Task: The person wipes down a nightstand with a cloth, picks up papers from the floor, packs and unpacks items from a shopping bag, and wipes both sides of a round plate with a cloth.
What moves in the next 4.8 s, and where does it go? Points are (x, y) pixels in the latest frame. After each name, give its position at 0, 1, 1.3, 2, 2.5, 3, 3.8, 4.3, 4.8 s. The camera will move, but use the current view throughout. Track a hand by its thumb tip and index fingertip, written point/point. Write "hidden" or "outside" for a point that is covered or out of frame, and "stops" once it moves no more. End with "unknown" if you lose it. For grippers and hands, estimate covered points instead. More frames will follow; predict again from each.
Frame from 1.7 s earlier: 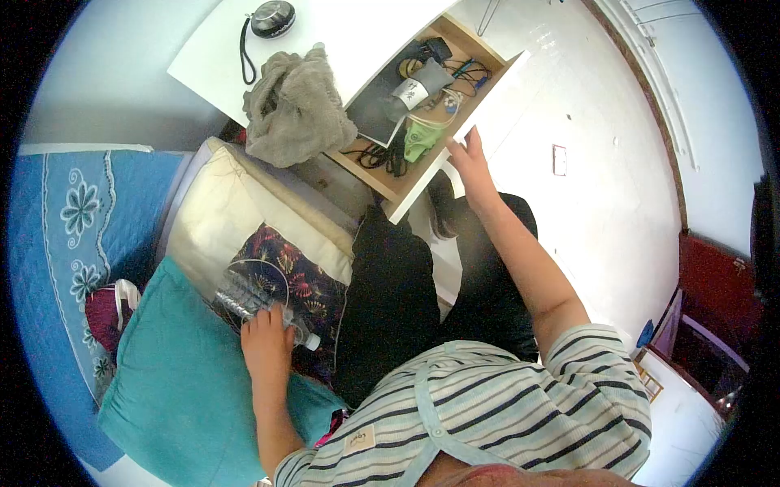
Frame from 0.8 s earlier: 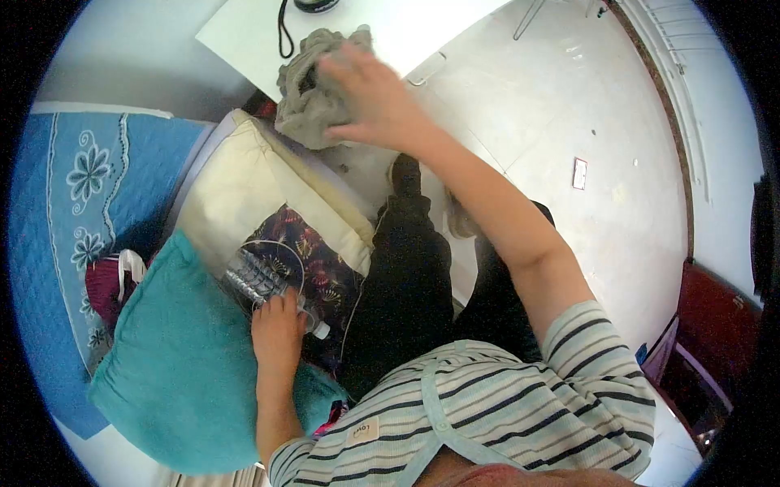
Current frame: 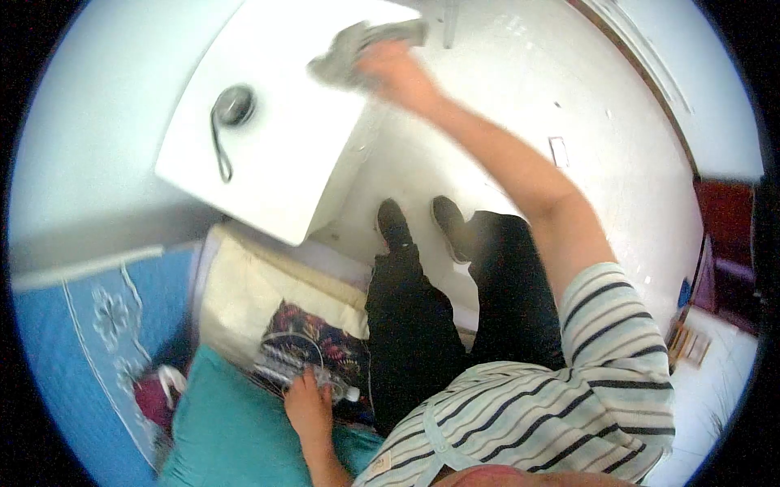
gray cleaning cloth: (360, 51) (339, 108) (313, 65) (281, 118) stops
mostly empty white-front wooden drawer: hidden (413, 132) (413, 132) (413, 132) (387, 144) (399, 166) (397, 159) stops
leopard-print fabric item with dark trim: hidden hidden hidden hidden hidden (406, 110) (383, 113) (398, 164) (403, 242)
left hand: (327, 385)/(307, 368) (261, 379)/(253, 361) (260, 375)/(252, 356) (292, 344)/(272, 309) (328, 193)/(328, 152) (322, 190)/(330, 150) (319, 190)/(325, 153) (323, 189)/(329, 147) (349, 250)/(348, 211)
right hand: (376, 77)/(360, 60) (365, 142)/(354, 116) (297, 114)/(295, 57) (382, 154)/(382, 152) (378, 152)/(381, 146) (424, 170)/(425, 165) (379, 124)/(382, 107) (398, 186)/(395, 165) (400, 228)/(389, 192)

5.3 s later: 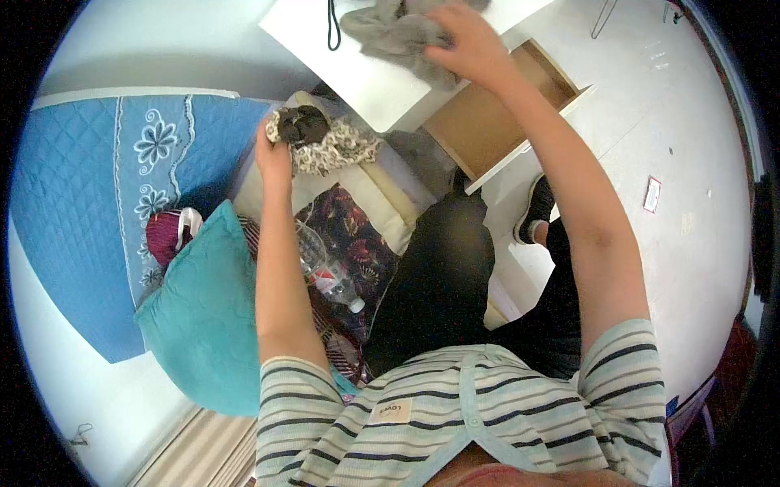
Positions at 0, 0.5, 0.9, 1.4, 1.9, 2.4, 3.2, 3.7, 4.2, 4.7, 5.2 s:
gray cleaning cloth: (408, 34) (540, 75) (524, 71) (483, 98) (442, 127) (529, 68) (532, 56) (520, 90) (437, 144) (482, 145) (563, 109)
leopard-print fabric item with dark trim: (317, 136) (321, 138) (309, 152) (295, 179) (308, 155) (316, 151) (311, 156) (322, 145) (323, 144) (326, 141) (321, 146)
left hand: (279, 132)/(274, 112) (295, 127)/(286, 114) (285, 128)/(288, 123) (277, 140)/(279, 135) (290, 132)/(289, 121) (297, 127)/(295, 117) (293, 132)/(291, 121) (295, 126)/(295, 117) (297, 129)/(293, 117) (290, 126)/(289, 117) (298, 127)/(291, 117)
right hand: (430, 47)/(419, 7) (549, 68)/(556, 65) (508, 77)/(520, 64) (479, 76)/(482, 69) (457, 134)/(457, 131) (527, 73)/(523, 61) (548, 62)/(545, 52) (528, 103)/(525, 92) (444, 140)/(433, 126) (510, 162)/(502, 139) (567, 113)/(583, 93)

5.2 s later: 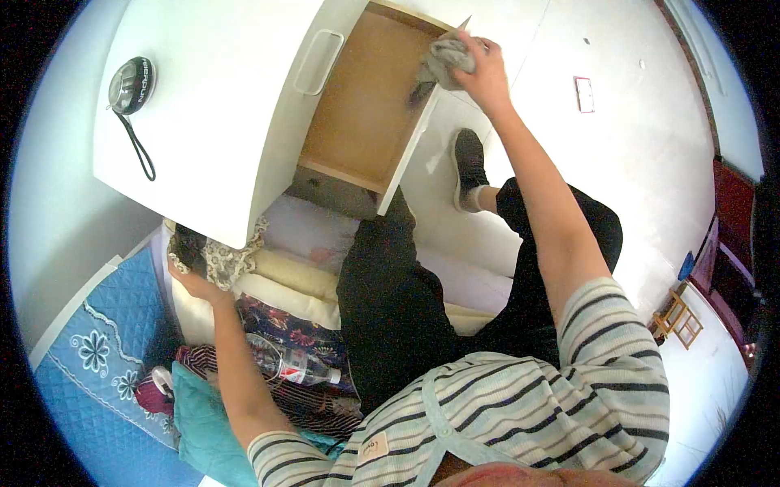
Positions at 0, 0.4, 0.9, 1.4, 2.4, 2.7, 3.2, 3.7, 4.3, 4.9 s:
gray cleaning cloth: (445, 61) (385, 172) (456, 27) (375, 203) (382, 94) (366, 91) (334, 151) (501, 188) (480, 260) (421, 179)
mostly empty white-front wooden drawer: (372, 103) (372, 103) (372, 103) (372, 103) (347, 94) (344, 90) (339, 82) stops
leopard-print fabric item with dark trim: (213, 256) (215, 256) (214, 257) (214, 250) (214, 256) (211, 262) (217, 258) (181, 270) (184, 406) (257, 378)
left hand: (182, 253)/(172, 245) (187, 251)/(172, 248) (177, 260)/(172, 248) (178, 257)/(171, 244) (179, 256)/(171, 246) (182, 255)/(174, 246) (175, 257)/(173, 244) (153, 295)/(134, 286) (149, 427)/(137, 416) (203, 391)/(199, 353)
right hand: (450, 67)/(459, 34) (401, 180)/(394, 161) (457, 35)/(469, 13) (385, 221)/(381, 204) (381, 100)/(382, 84) (368, 87)/(374, 71) (354, 154)/(349, 127) (541, 217)/(526, 188) (494, 339)/(490, 288) (442, 227)/(420, 156)

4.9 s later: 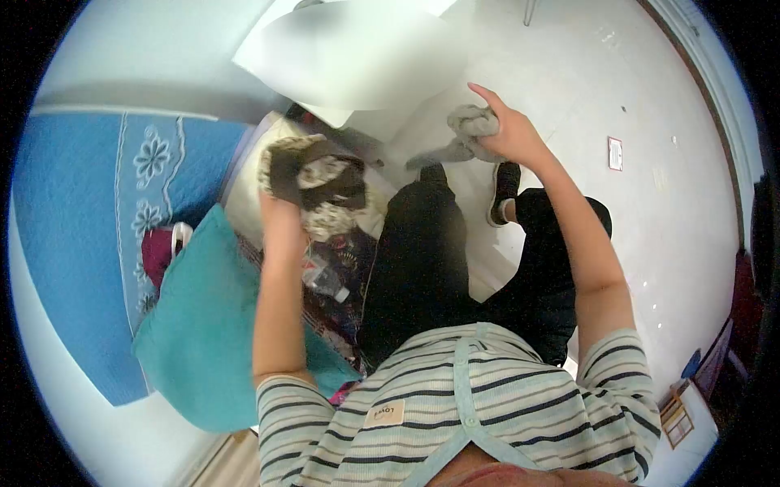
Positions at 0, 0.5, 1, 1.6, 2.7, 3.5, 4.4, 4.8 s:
gray cleaning cloth: (469, 131) (485, 97) (422, 13) (400, 7) (400, 7) (380, 52) (540, 155) (523, 141)
mostly empty white-front wooden drawer: (428, 82) (428, 82) (428, 82) (433, 81) (471, 74) (471, 74) (451, 94) (449, 91)
leopard-print fabric item with dark trim: (314, 183) (469, 137) (482, 139) (448, 135) (439, 106) hidden (426, 106) (426, 106)
left hand: (275, 157)/(285, 147) (473, 100)/(466, 96) (477, 104)/(469, 98) (459, 100)/(447, 98) (465, 92)/(443, 81) (462, 90)/(449, 82) (455, 159)/(462, 153) (435, 149)/(434, 149)
right hand: (477, 132)/(471, 89) (491, 83)/(478, 88) outside (438, 96)/(430, 89) (466, 85)/(472, 68) (409, 64)/(396, 36) (552, 155)/(555, 152) (538, 137)/(536, 132)

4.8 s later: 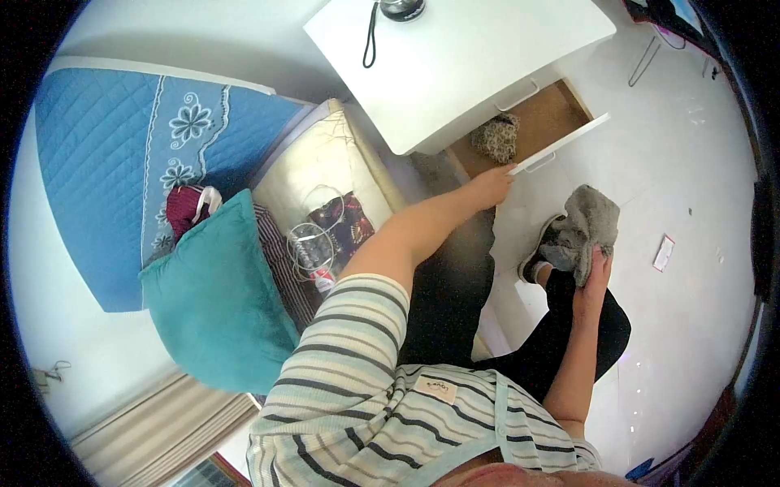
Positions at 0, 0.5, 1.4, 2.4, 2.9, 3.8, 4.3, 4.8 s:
gray cleaning cloth: (583, 229) (578, 230) (577, 234) (583, 270) (569, 271) (703, 371) hidden hidden
mostly empty white-front wooden drawer: (530, 134) (517, 119) (517, 121) (517, 121) (517, 121) hidden hidden hidden
left hand: (493, 192)/(493, 190) (475, 158)/(476, 138) outside (522, 397)/(524, 399) (502, 269)/(508, 264) unknown
right hand: (599, 242)/(599, 230) (594, 245)/(594, 232) (591, 262)/(594, 244) (606, 304)/(600, 284) (598, 288)/(587, 277) unknown

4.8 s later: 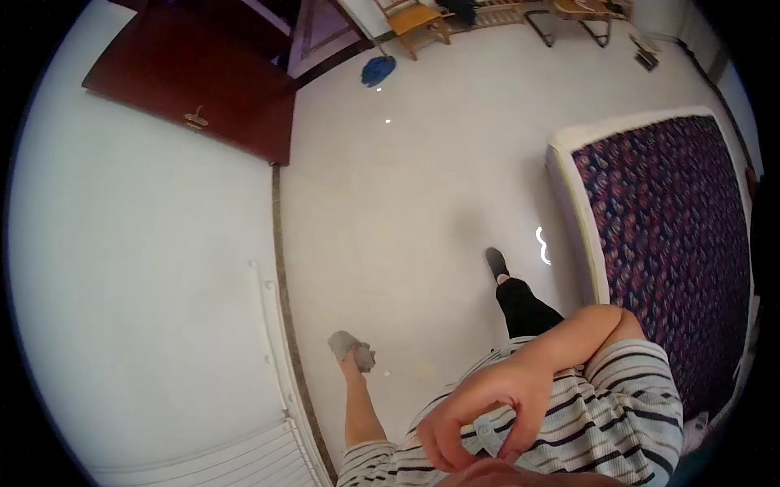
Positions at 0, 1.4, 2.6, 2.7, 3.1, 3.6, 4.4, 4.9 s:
gray cleaning cloth: (351, 349) (345, 124) (403, 33) (403, 28) (459, 45) (503, 80) (516, 175) (523, 368)
small wooden chair: (414, 21) (414, 21) (423, 25) (421, 22) (401, 24) (360, 76) (314, 245) (337, 366)
left hand: (360, 342)/(352, 341) (346, 117)/(345, 124) (399, 30)/(402, 40) (399, 24)/(403, 35) (450, 40)/(464, 53) (497, 78)/(512, 90) (510, 187)/(523, 190) (512, 374)/(526, 375)
right hand: (517, 453)/(477, 459) (449, 22)/(452, 23) outside outside outside (338, 35)/(335, 40) (258, 230)/(256, 234) (277, 377)/(274, 377)

